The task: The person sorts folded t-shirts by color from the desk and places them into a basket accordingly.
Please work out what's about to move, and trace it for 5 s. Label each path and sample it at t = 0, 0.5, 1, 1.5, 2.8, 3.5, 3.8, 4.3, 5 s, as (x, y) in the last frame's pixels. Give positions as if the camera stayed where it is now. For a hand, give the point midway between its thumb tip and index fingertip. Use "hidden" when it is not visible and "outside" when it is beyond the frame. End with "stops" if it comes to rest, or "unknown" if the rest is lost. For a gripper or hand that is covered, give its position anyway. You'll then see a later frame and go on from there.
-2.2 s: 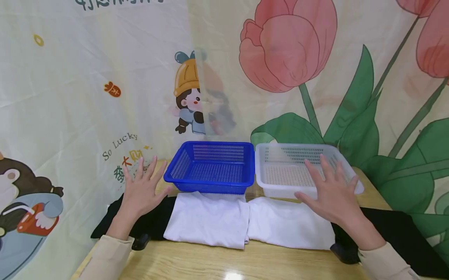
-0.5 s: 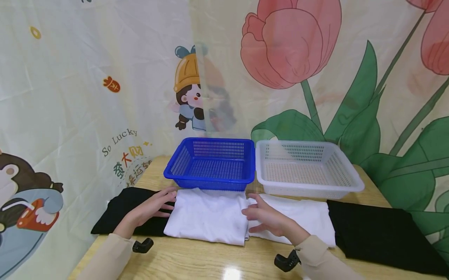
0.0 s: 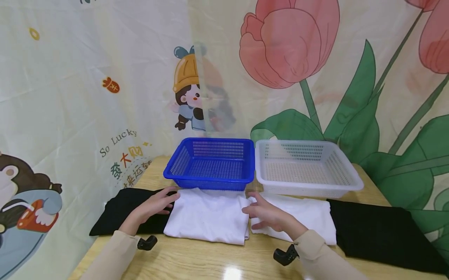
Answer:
folded white t-shirt: (208, 215) (209, 216) (208, 219) (207, 220) (207, 172) (210, 154) (211, 158) (210, 160) (210, 164)
left hand: (176, 193) (184, 198) (185, 210) (188, 210) (180, 162) (188, 145) (191, 149) (193, 155) (194, 160)
right hand: (244, 203) (237, 204) (230, 209) (230, 208) (231, 161) (232, 148) (231, 153) (229, 156) (227, 163)

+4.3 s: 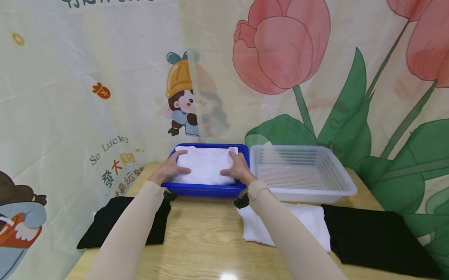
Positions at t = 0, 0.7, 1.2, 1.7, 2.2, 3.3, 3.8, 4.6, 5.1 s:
folded white t-shirt: (286, 226) (286, 226) (286, 226) (286, 226) (286, 226) (286, 226) (284, 225) (282, 225) (276, 226)
left hand: (187, 161) (188, 166) (188, 172) (188, 162) (207, 173) (241, 211) (243, 212) (249, 215) (247, 221)
right hand: (223, 162) (222, 169) (222, 172) (232, 163) (286, 173) (326, 211) (321, 215) (310, 217) (299, 218)

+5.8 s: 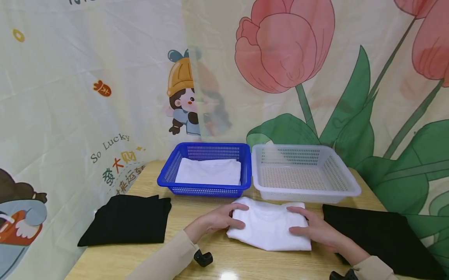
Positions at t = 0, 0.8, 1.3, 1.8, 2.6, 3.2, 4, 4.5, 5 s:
folded white t-shirt: (269, 226) (248, 221) (229, 197) (216, 168) (207, 165) (207, 168) (207, 170) stops
left hand: (245, 219) (221, 213) (202, 190) (195, 162) (189, 160) (190, 163) (192, 168) (192, 171) (187, 166)
right hand: (287, 220) (268, 213) (253, 190) (236, 165) (224, 161) (222, 164) (222, 168) (220, 169) (220, 161)

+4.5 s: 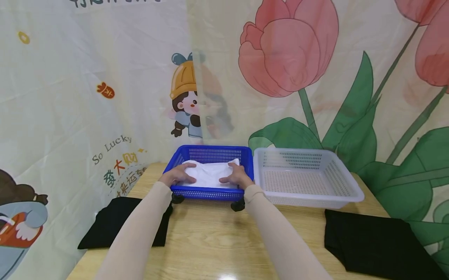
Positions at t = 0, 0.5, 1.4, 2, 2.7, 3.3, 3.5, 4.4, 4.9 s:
folded black t-shirt: (128, 222) (128, 222) (128, 222) (128, 222) (131, 223) (142, 224) (149, 224) (150, 226) (162, 227)
left hand: (194, 174) (189, 168) (140, 185) (113, 203) (116, 211) (129, 213) (136, 214) (134, 214) (146, 216)
right hand: (222, 172) (222, 164) (224, 184) (214, 204) (206, 213) (193, 218) (189, 218) (177, 216) (182, 216)

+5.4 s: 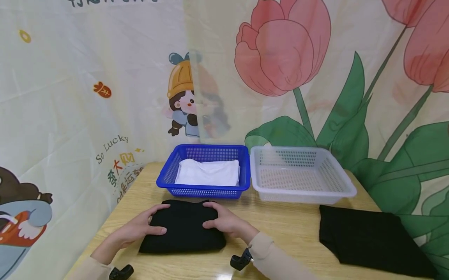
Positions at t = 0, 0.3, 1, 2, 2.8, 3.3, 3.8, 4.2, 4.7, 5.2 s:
folded black t-shirt: (184, 227) (204, 227) (264, 228) (302, 177) (301, 169) (298, 173) (296, 174) stops
left hand: (166, 219) (184, 218) (240, 214) (276, 168) (279, 161) (278, 166) (276, 169) stops
right hand: (200, 216) (220, 216) (280, 215) (322, 168) (316, 164) (311, 167) (308, 170) (308, 172) (308, 174) (317, 169)

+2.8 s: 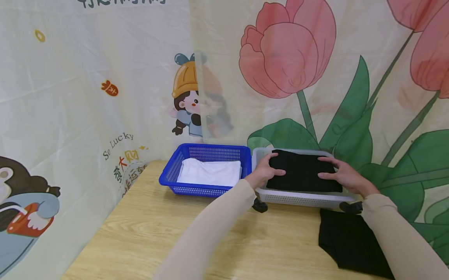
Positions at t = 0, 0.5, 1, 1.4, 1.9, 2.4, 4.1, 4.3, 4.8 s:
folded black t-shirt: (302, 172) (300, 175) (298, 177) stops
folded black t-shirt: (367, 244) (367, 244) (367, 244) (367, 244) (367, 244) (367, 244) (366, 244) (361, 244) (348, 243)
left hand: (281, 163) (279, 167) (278, 171) (278, 173) (277, 175) (279, 172) (319, 229) (320, 229) (315, 226)
right hand: (318, 167) (313, 170) (310, 173) (310, 175) (309, 177) (319, 172) (391, 237) (386, 238) (371, 236)

